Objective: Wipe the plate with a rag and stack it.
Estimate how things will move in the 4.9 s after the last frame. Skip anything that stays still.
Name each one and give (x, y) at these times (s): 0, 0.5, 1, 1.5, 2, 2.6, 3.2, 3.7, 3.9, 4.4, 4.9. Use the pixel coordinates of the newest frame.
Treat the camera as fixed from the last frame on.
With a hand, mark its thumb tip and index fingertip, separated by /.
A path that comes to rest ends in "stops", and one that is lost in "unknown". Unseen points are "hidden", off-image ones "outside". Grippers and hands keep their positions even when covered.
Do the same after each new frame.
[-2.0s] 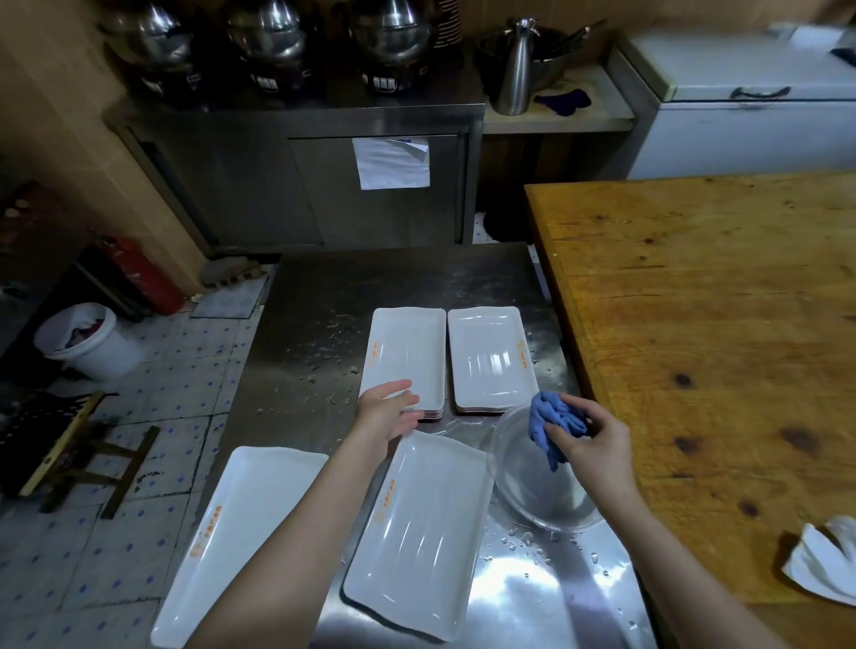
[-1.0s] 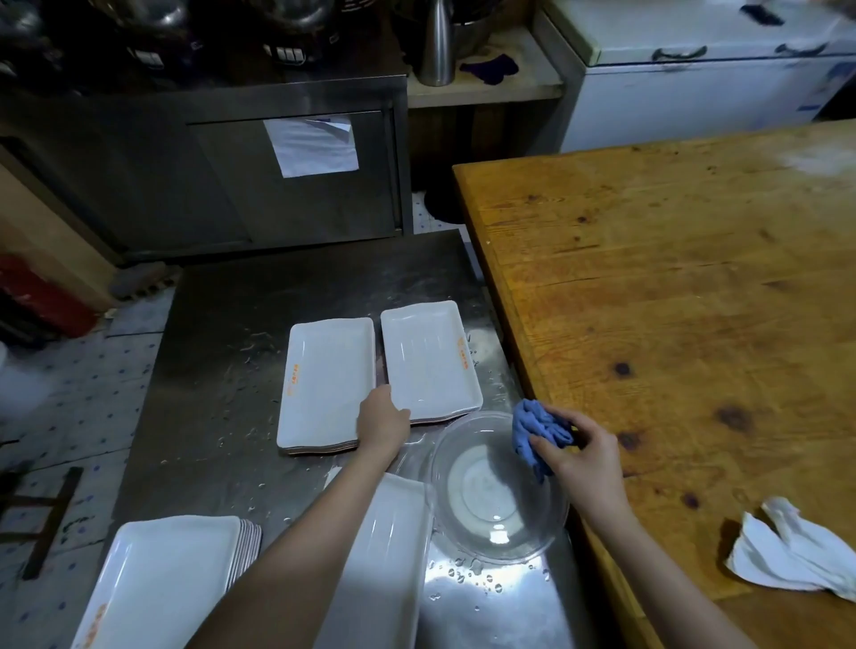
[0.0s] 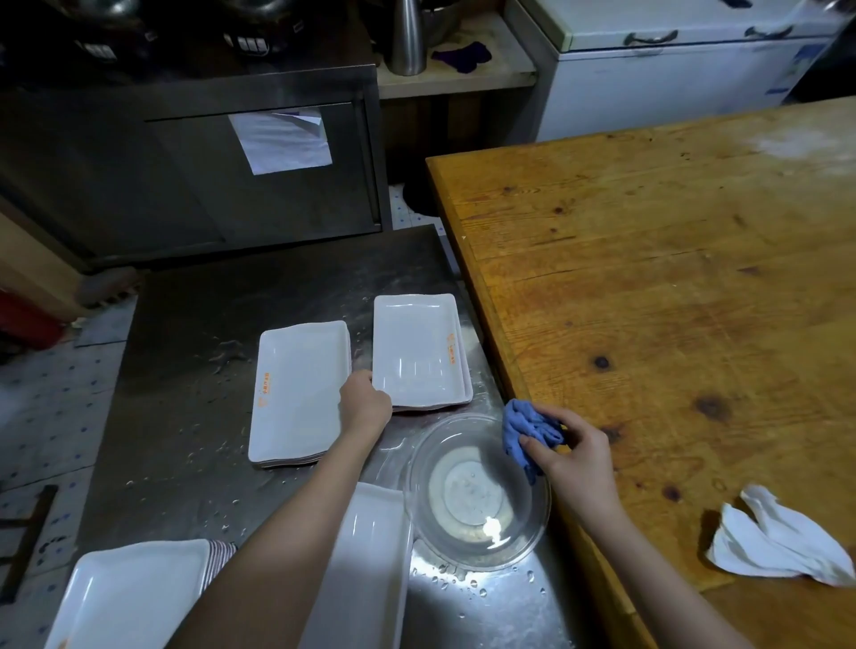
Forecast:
blue rag: (528, 431) (527, 433) (521, 439) (517, 444) (480, 446) (515, 374) (401, 438) (489, 356) (423, 424) (448, 401) (404, 464)
white rectangular plate: (420, 351) (399, 362) (391, 359) (414, 364) (434, 384) (444, 429) (466, 412) (448, 449) (456, 430) (445, 430) (430, 419)
left hand: (369, 400)/(382, 395) (350, 402)/(371, 384) (333, 387)/(342, 368) (347, 399)/(357, 378) (349, 417)/(367, 383) (351, 423)/(370, 393) (359, 426)/(379, 401) (349, 448)/(370, 422) (347, 442)/(365, 416) (332, 435)/(361, 426) (322, 434)/(341, 413)
right hand: (525, 441)/(528, 406) (524, 442)/(526, 409) (517, 451)/(522, 415) (513, 454)/(517, 418) (476, 456)/(479, 417) (510, 379)/(522, 341) (405, 448)/(395, 415) (493, 366)/(491, 326) (427, 430)/(416, 401) (458, 420)/(442, 381) (417, 480)/(396, 446)

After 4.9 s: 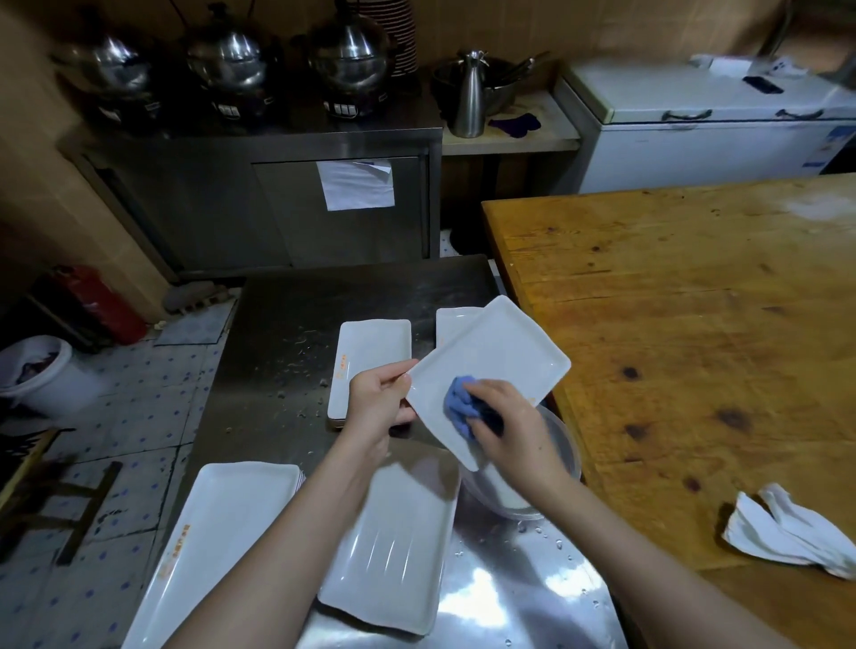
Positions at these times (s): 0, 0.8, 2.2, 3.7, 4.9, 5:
blue rag: (467, 405) (505, 378) (509, 404) (542, 417) (553, 416) (556, 417)
white rectangular plate: (487, 379) (450, 399) (362, 363) (377, 347) stops
white rectangular plate: (455, 325) (455, 325) (455, 325) (484, 325) (480, 315) (480, 313)
left hand: (405, 379)/(421, 364) (374, 383)/(387, 371) (318, 402)/(316, 390) (437, 389)/(443, 392) (426, 378)/(434, 370) (423, 374)/(437, 365)
right hand: (476, 419)/(462, 391) (512, 391)/(503, 363) (510, 411)/(505, 383) (540, 429)/(539, 398) (552, 427)/(554, 394) (556, 428)/(557, 396)

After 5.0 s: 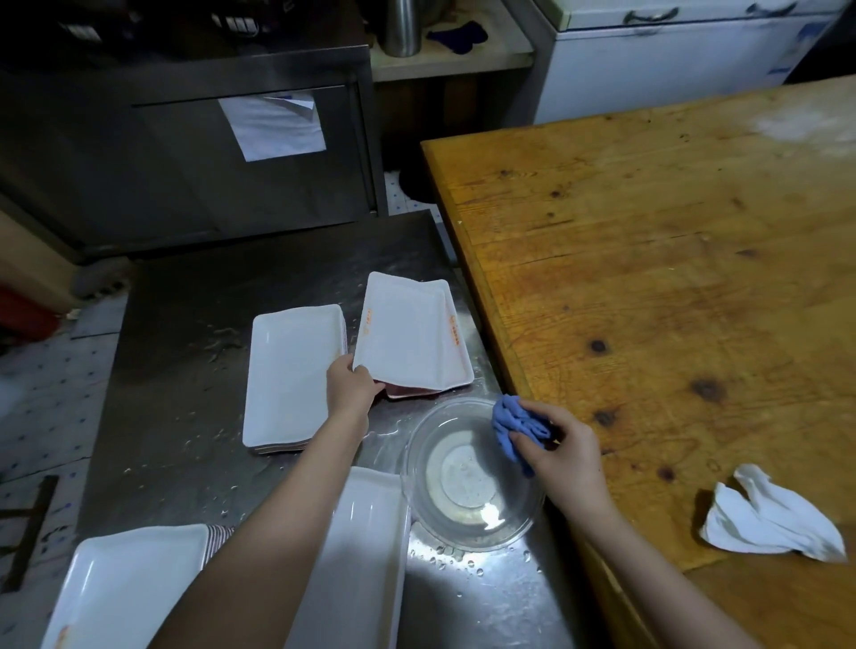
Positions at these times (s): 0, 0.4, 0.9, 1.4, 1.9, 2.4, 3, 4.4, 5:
blue rag: (516, 427) (531, 426) (530, 434) (501, 445) (409, 453) (401, 436) (402, 432) (388, 434) (317, 513)
white rectangular plate: (403, 332) (402, 335) (382, 408) (368, 464) (375, 498) (386, 503) (413, 492) (353, 484) (380, 464)
left hand: (359, 379)/(375, 364) (343, 350)/(355, 350) (283, 362)/(298, 356) (290, 375)/(308, 371) (318, 388)/(331, 384) (311, 396)/(335, 401) (315, 395)/(344, 403) (238, 416)/(271, 413) (250, 410)/(280, 409)
right hand: (517, 437)/(516, 403) (530, 434)/(532, 401) (525, 442)/(530, 406) (501, 453)/(500, 416) (409, 457)/(404, 418) (416, 446)/(403, 409) (409, 437)/(403, 400) (398, 443)/(389, 407) (330, 534)/(302, 501)

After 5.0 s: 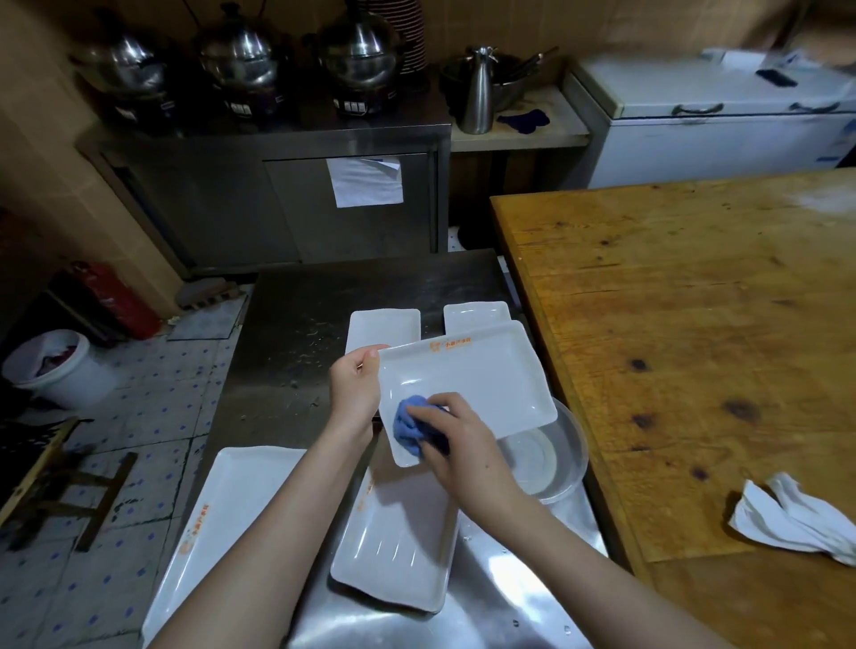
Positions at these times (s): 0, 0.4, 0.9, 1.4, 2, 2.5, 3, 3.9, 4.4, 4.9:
blue rag: (416, 423) (478, 397) (439, 411) (458, 404) (501, 366) (404, 382) (449, 398) (416, 388) (425, 382) (431, 392)
white rectangular plate: (465, 391) (457, 385) (464, 383) (463, 381) (454, 408) (465, 396) (442, 389) (452, 391) (451, 398) (398, 377)
left hand: (372, 351)/(392, 354) (366, 350)/(390, 352) (369, 346)/(390, 349) (367, 353)/(388, 353) (370, 353)/(391, 357) (374, 353)/(394, 353) (360, 347)/(378, 349) (363, 349)/(380, 352) (363, 350)/(380, 352) (308, 362)/(325, 359)
right hand: (423, 440)/(406, 412) (492, 410)/(476, 386) (448, 431)/(431, 403) (466, 422)/(451, 402) (512, 377)/(497, 352) (414, 394)/(399, 371) (459, 414)/(444, 386) (422, 405)/(410, 375) (433, 394)/(423, 362) (440, 406)/(428, 374)

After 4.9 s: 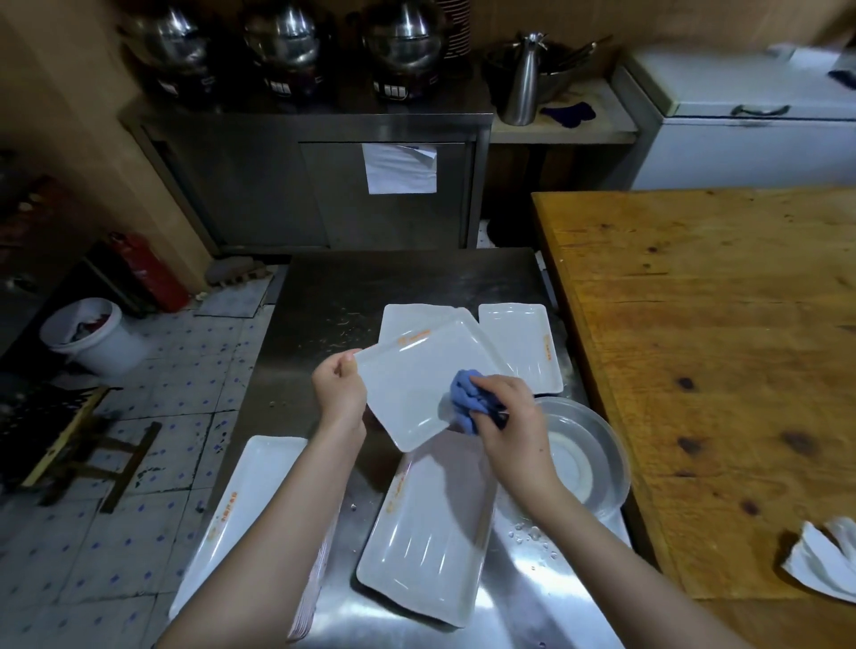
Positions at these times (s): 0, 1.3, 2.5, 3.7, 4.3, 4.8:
blue rag: (472, 399) (564, 417) (602, 396) (601, 400) (550, 410) (494, 400)
white rectangular plate: (435, 379) (420, 335) stops
white rectangular plate: (522, 347) (522, 347) (568, 308) (584, 383) (583, 460) (559, 466)
left hand: (345, 356)/(362, 354) (429, 381)/(426, 371) (490, 386)/(496, 384) (431, 346)/(433, 368) (449, 343)/(431, 377) (454, 351)/(455, 383)
right hand: (481, 414)/(470, 380) (564, 425)/(564, 393) (603, 406)/(605, 376) (603, 410)/(605, 377) (551, 418)/(552, 384) (501, 407)/(493, 374)

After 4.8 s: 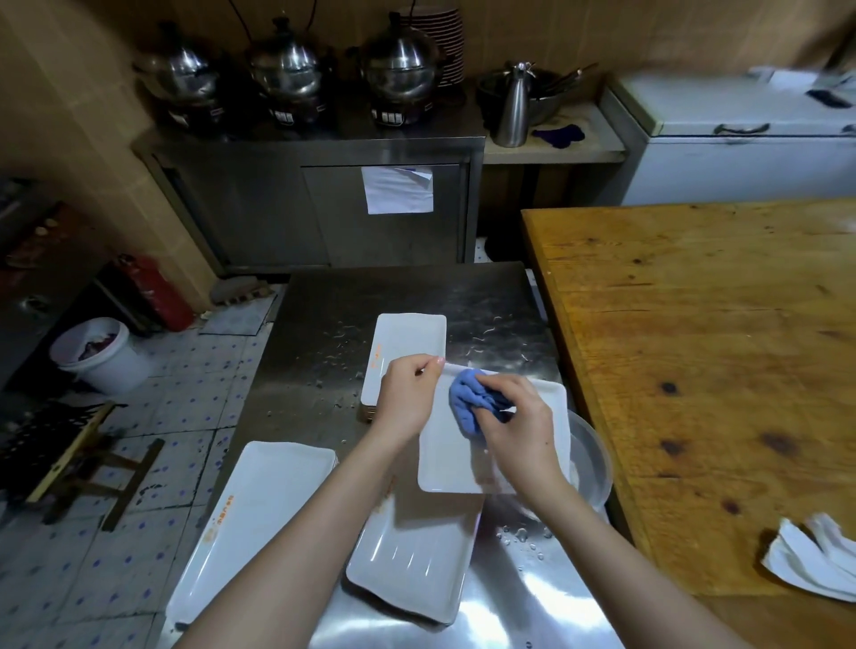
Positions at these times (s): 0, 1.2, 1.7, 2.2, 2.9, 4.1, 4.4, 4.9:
blue rag: (475, 400) (529, 395) (446, 422) (529, 400) (487, 421) (460, 434) (475, 426) (538, 388)
white rectangular plate: (492, 430) (475, 421) (500, 412) (480, 416) (486, 403) (490, 407) (488, 405) (483, 413)
left hand: (437, 355)/(438, 385) (405, 355)/(427, 375) (417, 355)/(437, 369) (402, 357)/(425, 373) (401, 357)/(421, 364) (409, 354)/(432, 366) (399, 354)/(422, 368) (405, 350)/(427, 366)
right hand: (482, 407)/(473, 376) (533, 399)/(533, 370) (457, 431)/(445, 401) (537, 410)/(532, 380) (500, 437)/(487, 409) (473, 457)/(456, 430) (485, 444)/(469, 420) (549, 402)/(536, 374)

